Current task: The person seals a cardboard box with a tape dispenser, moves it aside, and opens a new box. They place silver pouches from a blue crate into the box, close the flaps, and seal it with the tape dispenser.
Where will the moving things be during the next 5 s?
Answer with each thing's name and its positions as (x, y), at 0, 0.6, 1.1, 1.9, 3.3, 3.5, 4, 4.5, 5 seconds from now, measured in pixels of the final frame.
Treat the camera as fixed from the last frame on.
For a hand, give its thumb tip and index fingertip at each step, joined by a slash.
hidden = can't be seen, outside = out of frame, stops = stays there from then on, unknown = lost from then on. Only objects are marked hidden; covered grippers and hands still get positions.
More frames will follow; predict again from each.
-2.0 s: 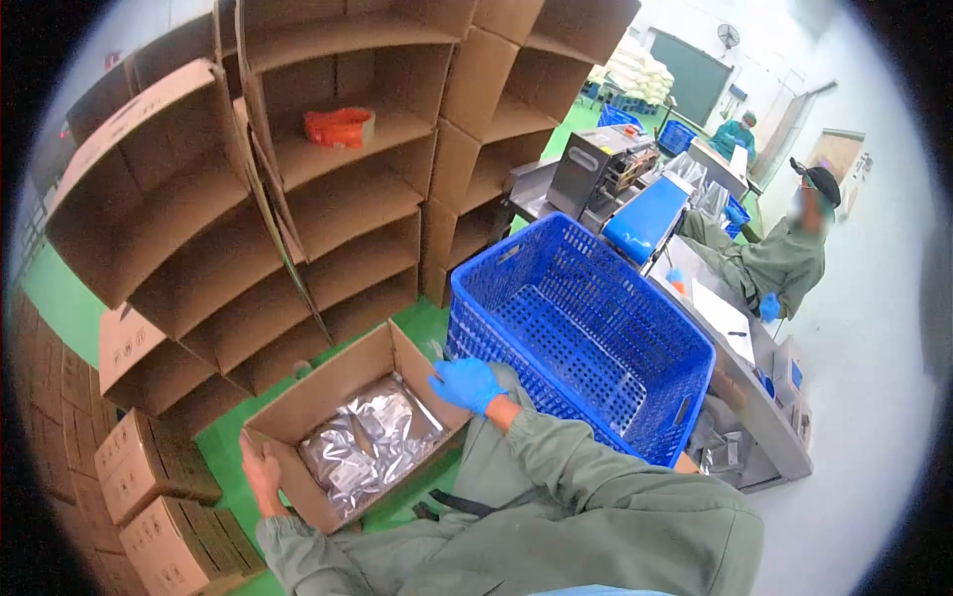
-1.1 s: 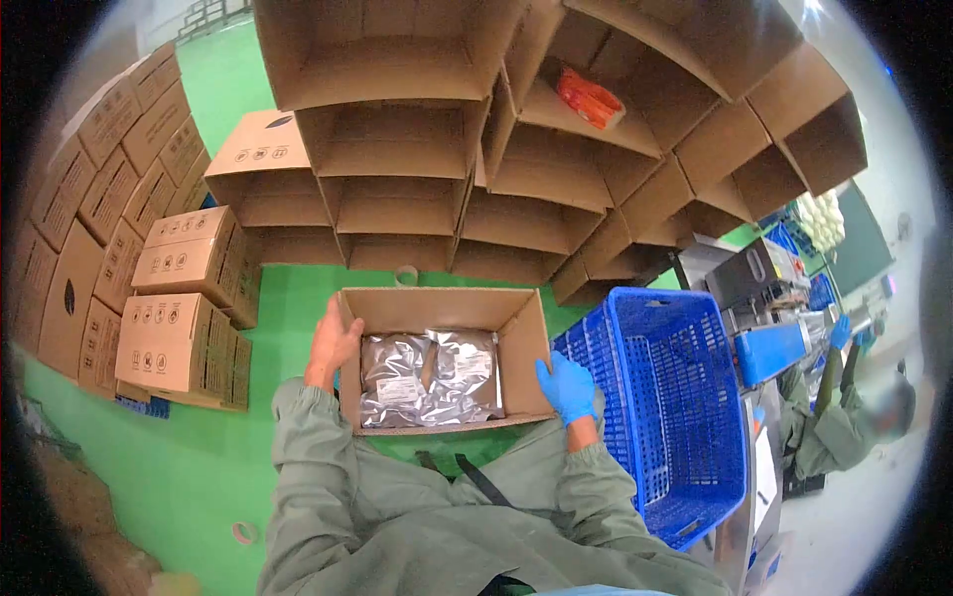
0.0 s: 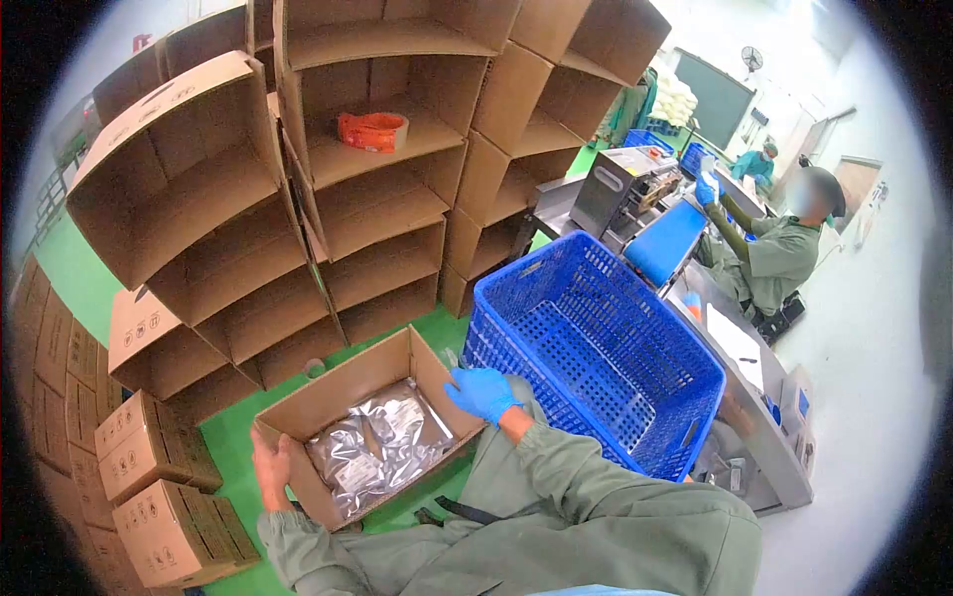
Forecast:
silver foil pouch: hidden hidden (700, 213) (700, 213) (322, 413) (276, 385) (298, 390) (339, 451) (336, 461)
silver foil pouch: hidden hidden hidden hidden hidden hidden (641, 253) (641, 253) (622, 260)
left hand: (284, 440)/(254, 422) (284, 438)/(252, 421) (279, 440)/(252, 420) (275, 436)/(263, 424) (331, 409)/(327, 404) (282, 418)/(259, 401) (304, 443)/(298, 440) (359, 475)/(351, 465) (403, 453)/(400, 438)
right hand: (448, 387)/(460, 383) (448, 387)/(459, 383) (449, 387)/(460, 384) (704, 294)/(695, 295) (355, 398)/(349, 362) (337, 371)/(341, 332) (347, 417)/(348, 405) (711, 279)/(702, 284) (641, 238)/(650, 214)

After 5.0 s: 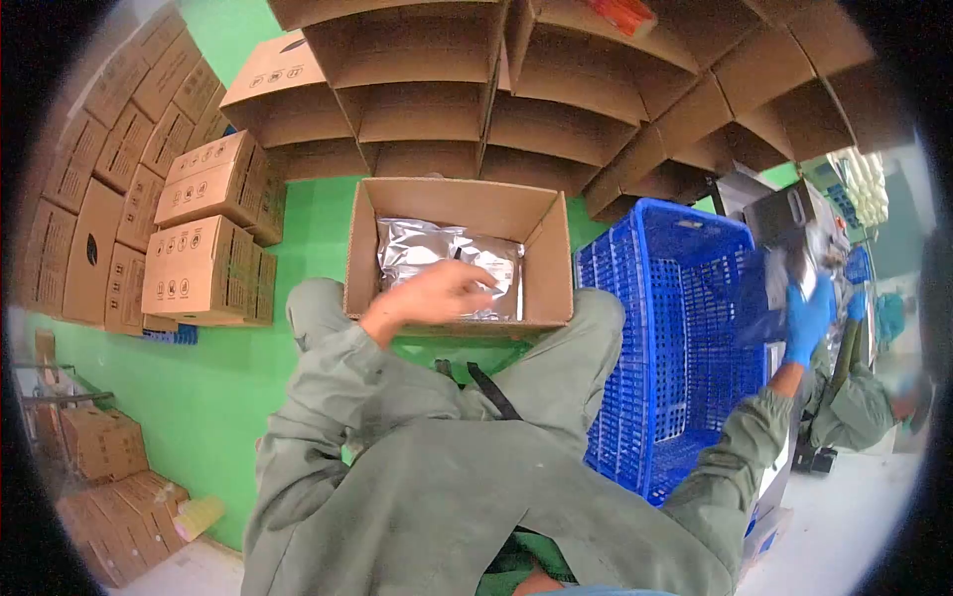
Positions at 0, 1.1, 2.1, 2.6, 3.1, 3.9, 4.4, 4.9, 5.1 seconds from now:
silver foil pouch: (789, 283) (520, 154) (498, 278) stops
silver foil pouch: hidden hidden (798, 301) (688, 195) (461, 249) (424, 259) (433, 254) (411, 266) (411, 266)
silver foil pouch: hidden hidden hidden hidden hidden (823, 299) (823, 299) (785, 293) (759, 281)
left hand: (486, 303)/(491, 286) (492, 198)/(480, 181) (312, 289)/(310, 278) (541, 352)/(538, 324) (442, 214)/(452, 231) (439, 288)/(435, 252) (450, 300)/(463, 265) (314, 263)/(308, 235) (419, 251)/(421, 232)
right hand: (800, 281)/(820, 269) (529, 237)/(565, 200) (817, 348)/(804, 348) (749, 248)/(771, 223) (486, 253)/(488, 224) (447, 285)/(446, 282) (800, 374)/(796, 368) (799, 333)/(805, 323) (786, 256)/(797, 228)

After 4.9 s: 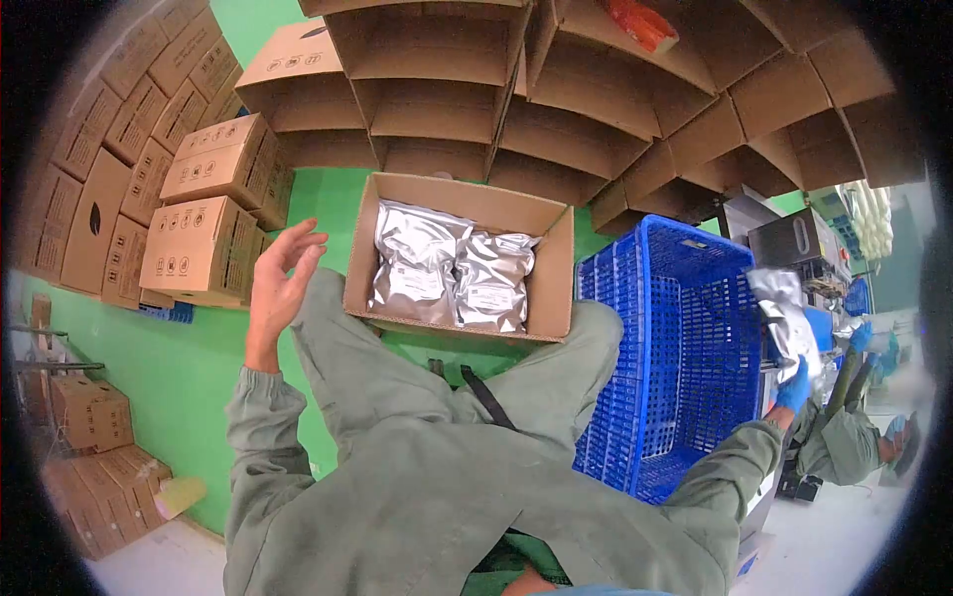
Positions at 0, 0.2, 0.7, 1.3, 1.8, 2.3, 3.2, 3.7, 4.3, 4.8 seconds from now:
brown cardboard box: (460, 256) (460, 256) (460, 256) (460, 256) (464, 253) (459, 266) (456, 265) (447, 261) (421, 245) (421, 251)
orange tape dispenser: (642, 24) (642, 24) (642, 24) (642, 24) (642, 24) (642, 24) (642, 24) (642, 24) (614, 13) (455, 260)
silver foil pouch: (783, 320) (759, 306) (517, 120) (554, 154) (486, 257) (486, 257) hidden hidden hidden hidden
left hand: (317, 252)/(313, 223) (424, 249)/(427, 230) (533, 185)/(531, 163) (485, 199)/(481, 208) (407, 262)/(386, 230) (457, 301)/(482, 257) (440, 259)/(426, 225) (404, 230)/(390, 208) (416, 227)/(404, 204) (423, 234)/(423, 220)
right hand: (794, 360)/(801, 351) (787, 284)/(801, 256) (643, 247)/(671, 225) (561, 219)/(582, 202) (568, 252)/(592, 230) (485, 313)/(488, 312) (473, 240)/(476, 213) (528, 266)/(525, 287) (611, 27)/(638, 7) (469, 285)/(465, 238)

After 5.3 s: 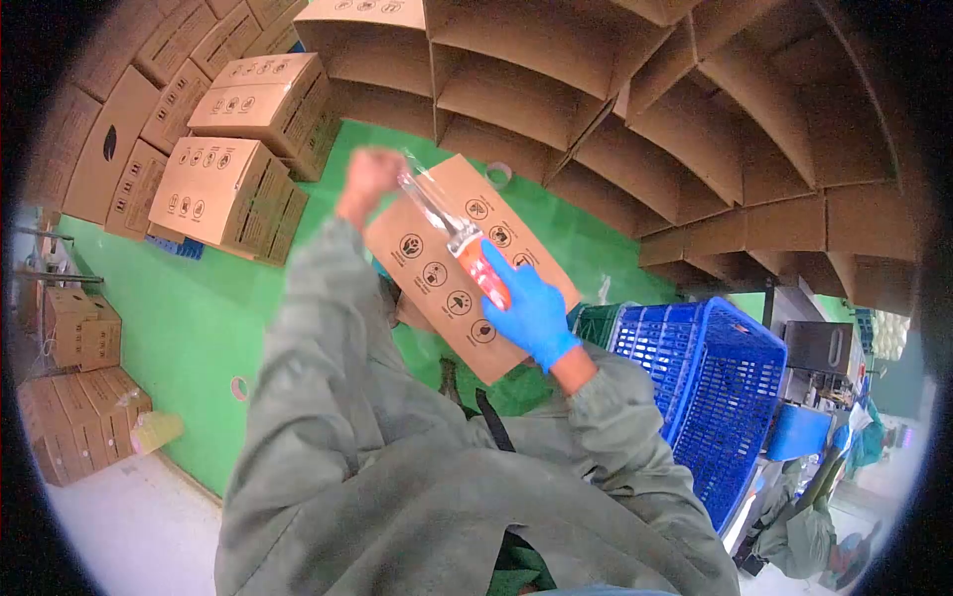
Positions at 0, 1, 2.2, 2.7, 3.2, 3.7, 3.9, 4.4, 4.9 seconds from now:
brown cardboard box: (469, 268) (477, 271) (465, 237) (467, 256) (237, 60) (233, 82) stops
brown cardboard box: outside outside outside outside outside outside outside (528, 292) (526, 293)
orange tape dispenser: (479, 265) (554, 361) (773, 78) (773, 89) stops
silver foil pouch: hidden hidden hidden hidden hidden (838, 452) (838, 452) (802, 433) (797, 388)
left hand: (400, 161)/(404, 168) (510, 381)/(531, 312) (410, 157)/(403, 177) (378, 195)/(394, 212) (148, 59)/(152, 63) unknown
right hand: (488, 301)/(492, 243) (562, 383)/(559, 340) (776, 100)/(785, 69) (547, 271)/(521, 266) (374, 10)/(321, 31) (687, 436)/(677, 420) (732, 502)/(734, 494) (789, 501)/(784, 493) (841, 396)/(857, 368)

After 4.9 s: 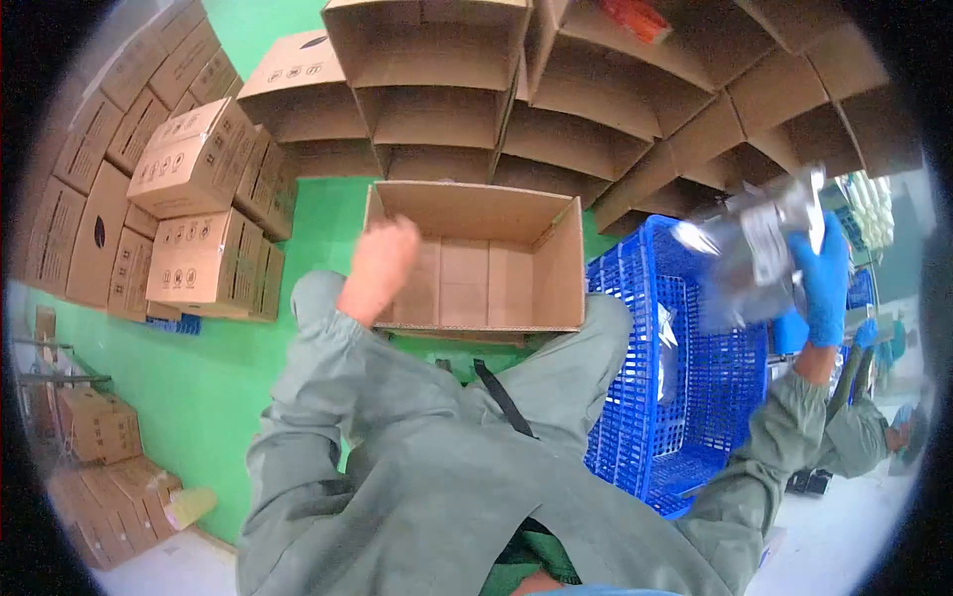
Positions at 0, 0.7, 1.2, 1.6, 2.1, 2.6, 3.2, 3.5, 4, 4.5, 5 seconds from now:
silver foil pouch: (752, 253) (476, 112) (440, 271) (440, 271) (440, 271) (440, 271) (440, 271) (440, 271) (440, 271) (440, 271) hidden
silver foil pouch: (666, 350) (666, 350) (666, 350) (660, 349) (730, 292) (509, 276) (507, 287) (511, 282) (535, 262) stops
silver foil pouch: hidden hidden hidden hidden (804, 320) (804, 320) (804, 320) (661, 336) (720, 266) (466, 275) (444, 266)
left hand: (426, 260)/(398, 232) (398, 118)/(401, 129) (436, 318)/(434, 300) (428, 338)/(433, 326) (502, 326)/(497, 292) (491, 261)/(485, 255) (481, 323)/(467, 316) (482, 327)/(465, 317) (553, 307)/(548, 288) (469, 258)/(464, 258) (407, 292)/(400, 292)
right hand: (795, 236)/(802, 208) (497, 154)/(554, 137) (588, 268)/(589, 250) (636, 379)/(668, 379) (749, 336)/(746, 341) (505, 275)/(509, 251) (577, 285)/(596, 261) (653, 368)/(664, 360) (758, 339)/(748, 330) (490, 265)/(509, 229) (454, 314)/(465, 301)

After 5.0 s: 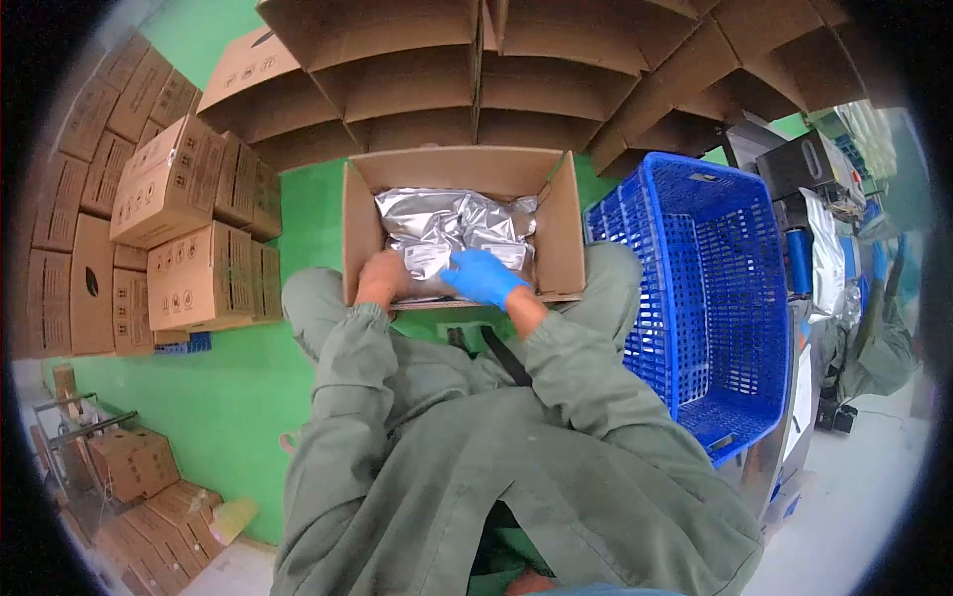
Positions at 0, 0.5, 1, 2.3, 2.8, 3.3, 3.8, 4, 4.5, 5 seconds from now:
silver foil pouch: (823, 256) (718, 274) (764, 199) (502, 241) stops
silver foil pouch: hidden hidden hidden hidden (674, 266) (500, 208) (403, 102) (411, 235) (423, 237) (424, 233)
left hand: (401, 269)/(394, 270) (421, 268)/(408, 256) (571, 264)/(566, 233) (471, 278)/(453, 258) (481, 260)/(472, 244) (526, 279)/(530, 242) (340, 124)/(335, 92) (343, 267)/(370, 245) (421, 276)/(446, 258) (472, 278)/(476, 249)
right hand: (452, 285)/(462, 270) (761, 301)/(755, 299) (817, 245)/(808, 246) (696, 258)/(702, 247) (684, 288)/(691, 281) (594, 295)/(622, 214) (450, 129)/(462, 91) (522, 287)/(496, 287) (660, 326)/(666, 318) (689, 286)/(698, 291)

